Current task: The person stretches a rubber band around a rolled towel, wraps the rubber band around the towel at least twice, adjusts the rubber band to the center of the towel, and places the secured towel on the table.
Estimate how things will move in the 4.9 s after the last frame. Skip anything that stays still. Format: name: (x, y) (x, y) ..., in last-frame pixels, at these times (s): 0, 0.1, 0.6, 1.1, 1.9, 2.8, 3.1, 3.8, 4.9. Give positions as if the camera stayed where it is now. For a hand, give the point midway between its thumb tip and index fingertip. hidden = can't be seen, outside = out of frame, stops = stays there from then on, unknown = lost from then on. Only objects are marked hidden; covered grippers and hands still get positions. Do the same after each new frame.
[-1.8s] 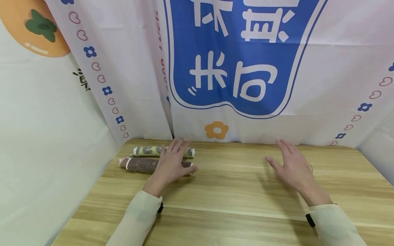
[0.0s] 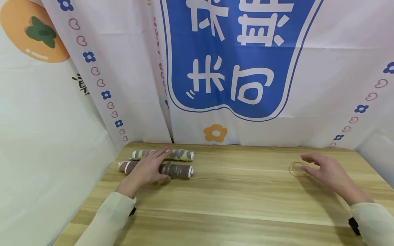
brown rolled towel: (157, 169) (157, 169) (157, 169) (157, 169) (157, 169) (157, 170) (159, 171) (166, 171) (188, 170)
yellow rubber band: (297, 169) (297, 169) (297, 169) (297, 168) (296, 166) (298, 166) (299, 167) (299, 167) (265, 162)
left hand: (166, 164) (165, 164) (164, 164) (164, 164) (168, 170) (169, 170) (174, 170) (181, 168) (203, 166)
right hand: (295, 162) (296, 163) (297, 171) (295, 175) (297, 171) (295, 167) (294, 165) (290, 162) (258, 157)

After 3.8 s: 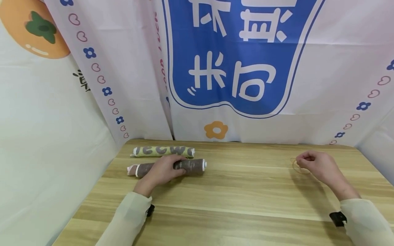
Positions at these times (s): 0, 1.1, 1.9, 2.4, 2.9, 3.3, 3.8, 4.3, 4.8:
brown rolled towel: (167, 168) (189, 167) (196, 173) (198, 173) (201, 173) (204, 174) (205, 173) (202, 173) (200, 173)
yellow rubber band: (300, 164) (266, 160) (253, 160) (249, 160) (246, 163) (243, 161) (240, 161) (243, 161) (238, 164)
left hand: (182, 165) (204, 163) (215, 166) (217, 168) (222, 170) (225, 169) (225, 164) stops
right hand: (290, 160) (259, 154) (245, 155) (242, 154) (239, 157) (235, 157) (231, 160) stops

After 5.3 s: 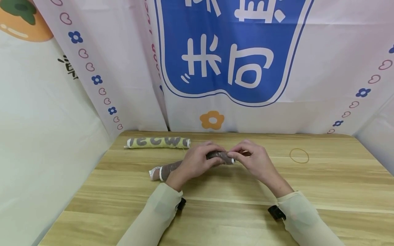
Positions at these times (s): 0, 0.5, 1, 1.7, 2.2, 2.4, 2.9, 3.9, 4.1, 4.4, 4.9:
brown rolled towel: (193, 165) (192, 163) (190, 160) (191, 159) (192, 158) (192, 159) (200, 159) stops
yellow rubber band: (230, 156) (229, 152) (228, 151) (223, 150) (223, 148) (222, 148) (223, 146) (219, 144) (220, 144) (220, 143) (219, 148)
left hand: (219, 156) (216, 153) (214, 150) (212, 145) (210, 141) (210, 141) (212, 141) (208, 138) stops

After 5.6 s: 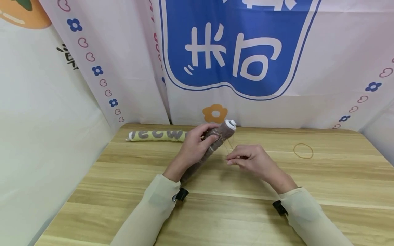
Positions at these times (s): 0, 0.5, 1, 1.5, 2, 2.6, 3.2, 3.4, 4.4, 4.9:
brown rolled towel: (204, 153) (203, 154) (203, 154) (203, 154) (200, 154) (200, 155) (191, 159) (193, 161) (196, 161) (197, 164)
yellow rubber band: (225, 143) (224, 143) (228, 141) (224, 138) (224, 138) (227, 143) (223, 148) (228, 152) (232, 155) (232, 160)
left hand: (214, 131) (212, 132) (209, 129) (208, 127) (209, 129) (212, 132) (214, 145) (216, 149) (218, 155) (223, 161)
right hand: (222, 161) (222, 158) (224, 139) (228, 131) (229, 131) (223, 143) (221, 155) (224, 157) (229, 155) (224, 161)

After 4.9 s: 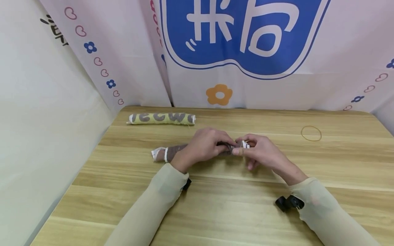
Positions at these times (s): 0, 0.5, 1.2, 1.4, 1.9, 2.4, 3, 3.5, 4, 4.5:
brown rolled towel: (201, 150) (203, 151) (204, 151) (204, 152) (204, 154) (203, 149) (203, 145) (206, 146) (208, 145) (212, 144)
yellow rubber band: (238, 146) (237, 148) (238, 148) (238, 147) (237, 146) (233, 140) (228, 130) (225, 124) (225, 125) (229, 123)
left hand: (228, 147) (231, 146) (233, 146) (233, 147) (231, 147) (227, 138) (219, 126) (215, 120) (215, 119) (218, 118)

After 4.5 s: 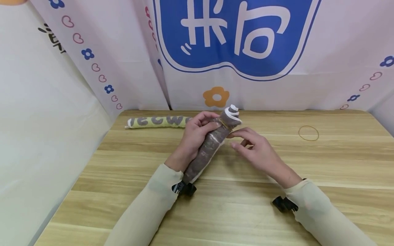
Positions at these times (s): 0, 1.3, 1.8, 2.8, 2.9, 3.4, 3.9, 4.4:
yellow rubber band: (225, 124) (230, 135) (230, 137) (226, 129) (226, 129) (224, 128) (218, 130) (221, 127)
left hand: (214, 120) (219, 128) (220, 132) (217, 125) (216, 125) (215, 125) (211, 124) (212, 122)
right hand: (224, 141) (228, 148) (226, 151) (222, 146) (222, 144) (225, 139) (216, 150) (223, 137)

